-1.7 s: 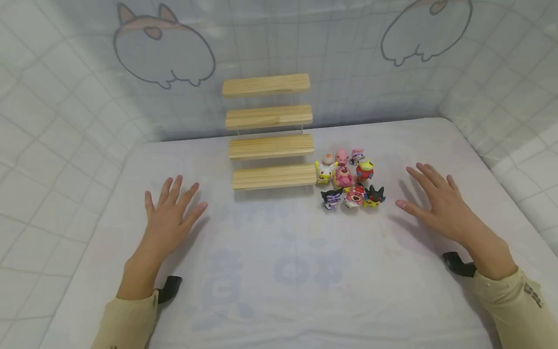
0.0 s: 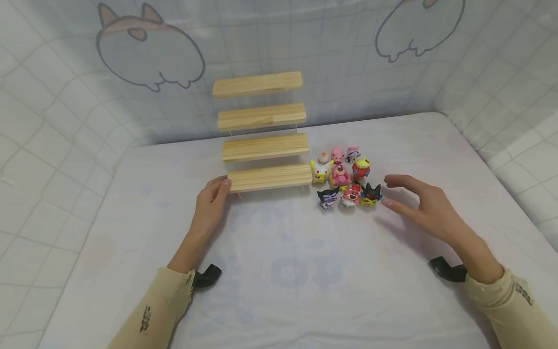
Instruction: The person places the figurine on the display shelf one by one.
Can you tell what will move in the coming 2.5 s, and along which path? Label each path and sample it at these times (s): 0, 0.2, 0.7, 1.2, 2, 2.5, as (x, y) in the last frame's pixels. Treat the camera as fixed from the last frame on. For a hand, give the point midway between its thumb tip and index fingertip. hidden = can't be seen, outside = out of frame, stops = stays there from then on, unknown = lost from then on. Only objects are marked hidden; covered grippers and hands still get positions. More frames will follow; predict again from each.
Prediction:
yellow Pikachu figurine with black hat: (371, 195) (371, 195) (371, 193) (372, 194) (399, 176) (384, 130)
right hand: (379, 192) (373, 195) (366, 198) (368, 198) (398, 177) (382, 130)

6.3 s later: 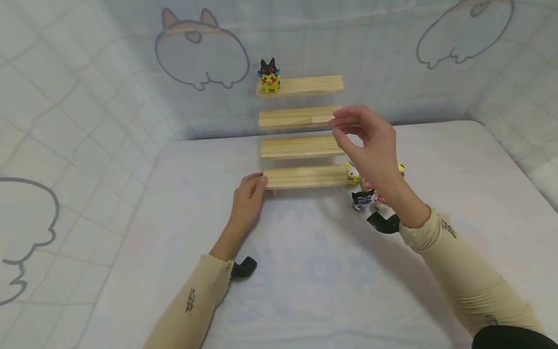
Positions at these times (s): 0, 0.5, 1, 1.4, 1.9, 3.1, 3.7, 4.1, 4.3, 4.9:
pink bear ice-cream figurine with red hat: (381, 202) (381, 202) (381, 202) (381, 202) (381, 202) (392, 187) (395, 177) (394, 160) (385, 144) (346, 103)
right hand: (328, 123) (350, 128) (382, 130) (393, 148) (376, 189) (380, 194) (382, 182) (380, 164) (371, 149) (336, 107)

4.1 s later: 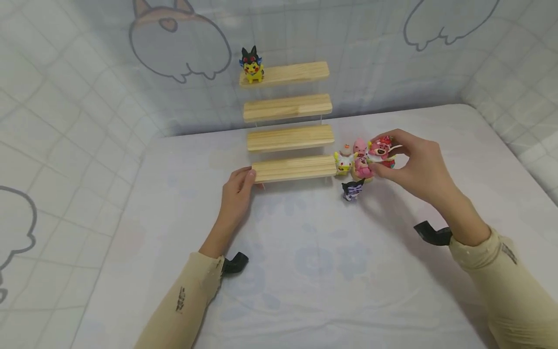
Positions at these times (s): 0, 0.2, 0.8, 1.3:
pink bear ice-cream figurine with red hat: (380, 150) (370, 134) (328, 91) (300, 57)
right hand: (369, 154) (359, 139) (321, 96) (293, 59)

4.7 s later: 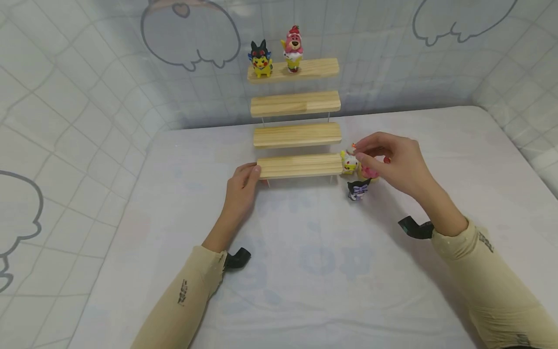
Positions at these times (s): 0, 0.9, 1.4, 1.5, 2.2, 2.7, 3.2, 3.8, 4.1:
black and purple Kuromi figurine: (357, 189) (359, 188) (359, 188) (360, 188) (361, 176) (360, 148) (357, 106) (342, 53) (335, 46)
right hand: (351, 154) (353, 191) (353, 191) (354, 190) (354, 177) (355, 149) (350, 106) (335, 47) (328, 39)

